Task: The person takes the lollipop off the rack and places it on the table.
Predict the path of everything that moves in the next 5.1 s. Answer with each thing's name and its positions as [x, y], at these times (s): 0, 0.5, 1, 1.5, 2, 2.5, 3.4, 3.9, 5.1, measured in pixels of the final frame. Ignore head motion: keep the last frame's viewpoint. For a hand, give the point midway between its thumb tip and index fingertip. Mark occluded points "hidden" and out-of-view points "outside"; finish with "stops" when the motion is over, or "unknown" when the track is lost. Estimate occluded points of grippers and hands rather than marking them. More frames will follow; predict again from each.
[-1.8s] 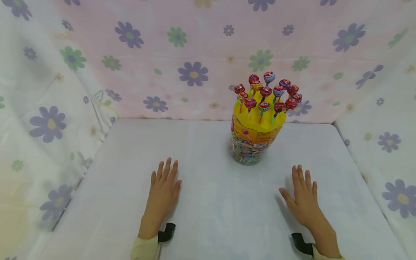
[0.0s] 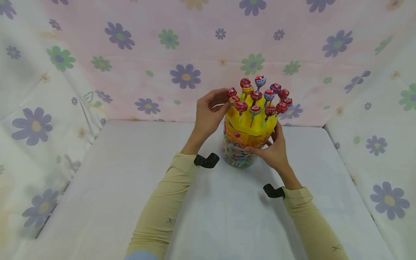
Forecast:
dark red lollipop with green stick: [232, 92] [227, 88] [207, 107] [205, 128] [204, 138] [204, 139] [204, 137] [202, 137] hidden
left hand: [225, 97] [222, 92] [204, 109] [201, 128] [200, 141] [200, 141] [199, 138] [197, 138] [219, 111]

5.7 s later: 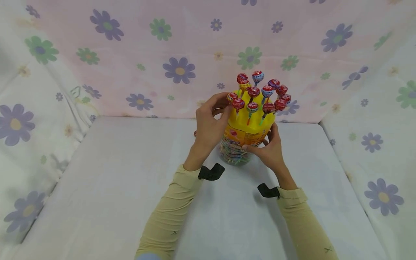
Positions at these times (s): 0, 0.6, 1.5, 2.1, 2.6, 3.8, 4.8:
orange lollipop with red stick: [231, 97] [217, 99] [197, 124] [190, 133] [189, 134] hidden [191, 135]
left hand: [226, 100] [213, 102] [193, 125] [187, 134] [185, 135] [191, 126] [235, 106]

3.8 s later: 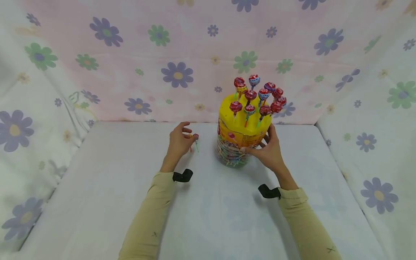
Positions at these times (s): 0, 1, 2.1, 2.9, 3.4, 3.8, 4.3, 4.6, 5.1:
pink-red lollipop with yellow stick: [235, 108] [237, 108] [204, 114] [182, 135] stops
left hand: [190, 129] [233, 109] [200, 114] [178, 135] [177, 139] [177, 140] [179, 139] [178, 137] [182, 119]

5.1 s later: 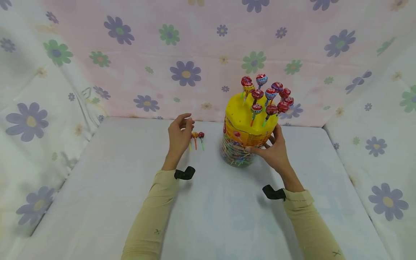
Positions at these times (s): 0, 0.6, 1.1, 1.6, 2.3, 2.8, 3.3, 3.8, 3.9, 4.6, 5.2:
red lollipop with light green stick: [246, 82] [246, 82] [246, 81] [244, 76] [205, 108] [184, 133] [181, 136] [182, 137] [183, 136] hidden hidden
left hand: [189, 117] [227, 89] [239, 86] [237, 81] [201, 111] [180, 136] [177, 138] [178, 139] [178, 139] [185, 132] [211, 112]

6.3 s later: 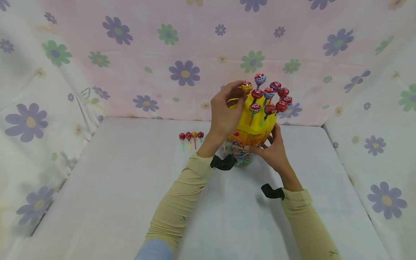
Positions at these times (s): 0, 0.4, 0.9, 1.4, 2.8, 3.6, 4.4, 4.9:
yellow lollipop with yellow stick: [246, 87] [241, 88] [217, 98] [190, 115] [176, 137] hidden [175, 137] [175, 137]
left hand: [242, 89] [236, 90] [213, 101] [186, 118] [171, 139] [186, 125] [233, 113] [250, 113]

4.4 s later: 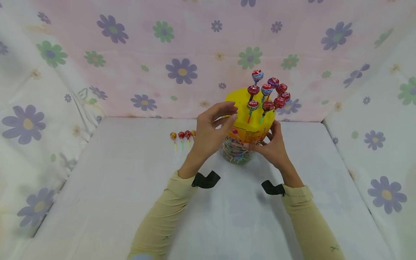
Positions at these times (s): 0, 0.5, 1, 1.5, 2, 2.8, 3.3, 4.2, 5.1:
green lollipop with red stick: [253, 106] [254, 107] [247, 100] [202, 120] [174, 135] [167, 138] [166, 136] hidden [167, 137]
left hand: [230, 111] [248, 110] [242, 102] [199, 122] [171, 136] [163, 139] [163, 138] [170, 126] [224, 107]

